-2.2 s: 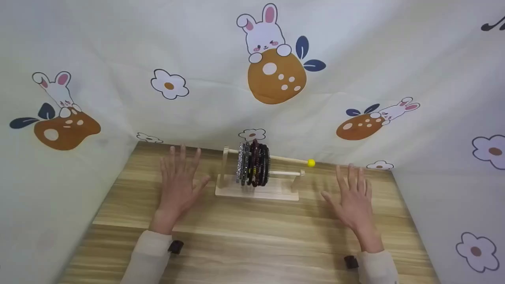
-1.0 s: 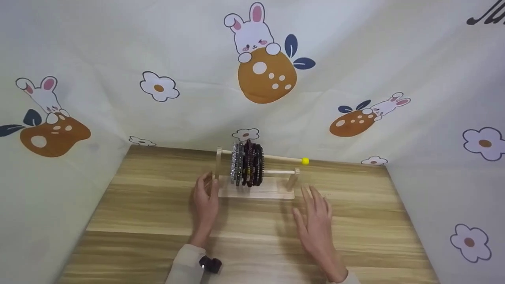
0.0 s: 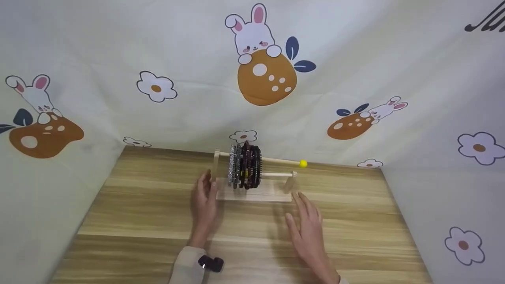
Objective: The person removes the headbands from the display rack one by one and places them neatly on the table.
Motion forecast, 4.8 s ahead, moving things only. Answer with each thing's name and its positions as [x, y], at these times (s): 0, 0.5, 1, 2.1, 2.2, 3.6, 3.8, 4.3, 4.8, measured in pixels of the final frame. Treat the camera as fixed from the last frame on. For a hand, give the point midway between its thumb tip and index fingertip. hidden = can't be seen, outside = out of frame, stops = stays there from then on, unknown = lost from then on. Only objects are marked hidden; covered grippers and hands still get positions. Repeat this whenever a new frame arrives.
black toothed headband: [258, 167] [258, 167] [258, 167] [258, 167] [258, 166] [263, 165] [264, 165] [270, 165] [274, 164]
right hand: [288, 205] [283, 198] [274, 190] [257, 178] [256, 178] [262, 176] [264, 175] [273, 172] [278, 171]

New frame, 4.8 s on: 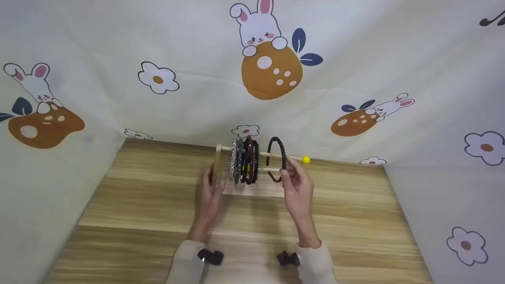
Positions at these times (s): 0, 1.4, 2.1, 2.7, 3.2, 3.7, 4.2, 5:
black toothed headband: [276, 159] [299, 153] [313, 152] [334, 153] [330, 156] [325, 163] [320, 167] [312, 178]
right hand: [280, 166] [305, 163] [319, 163] [331, 166] [332, 171] [328, 178] [322, 184] [317, 195]

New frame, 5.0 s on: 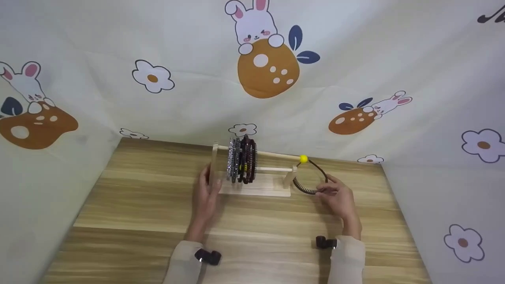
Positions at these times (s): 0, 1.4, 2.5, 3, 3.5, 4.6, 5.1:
right hand: [315, 194] [315, 193] [322, 171] [307, 167] [292, 170] [256, 164] [252, 164]

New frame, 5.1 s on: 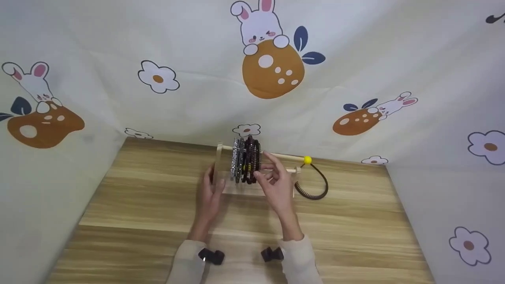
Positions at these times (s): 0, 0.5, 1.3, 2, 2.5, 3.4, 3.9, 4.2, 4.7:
black toothed headband: [257, 161] [257, 160] [258, 160] [267, 161] [272, 159] [279, 159] [283, 160] [285, 160] [297, 157]
right hand: [256, 164] [256, 165] [256, 166] [266, 163] [272, 161] [282, 160] [287, 160] [291, 161] [304, 160]

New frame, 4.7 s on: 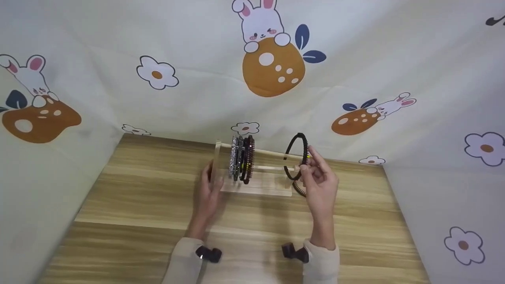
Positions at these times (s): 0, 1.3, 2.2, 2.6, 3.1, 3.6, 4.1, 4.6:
black toothed headband: [296, 156] [315, 155] [328, 164] [338, 165] [342, 172] [347, 178] [346, 182] [345, 186]
right hand: [303, 159] [319, 160] [331, 175] [342, 179] [345, 190] [349, 196] [348, 199] [348, 203]

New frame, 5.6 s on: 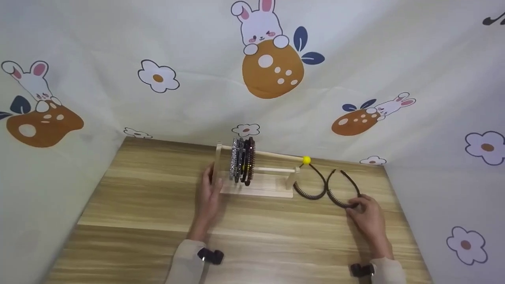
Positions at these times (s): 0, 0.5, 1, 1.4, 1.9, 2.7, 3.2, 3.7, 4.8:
right hand: [347, 209] [350, 203] [353, 195] [347, 193] [328, 187] [302, 186] [291, 186] [276, 184] [255, 175]

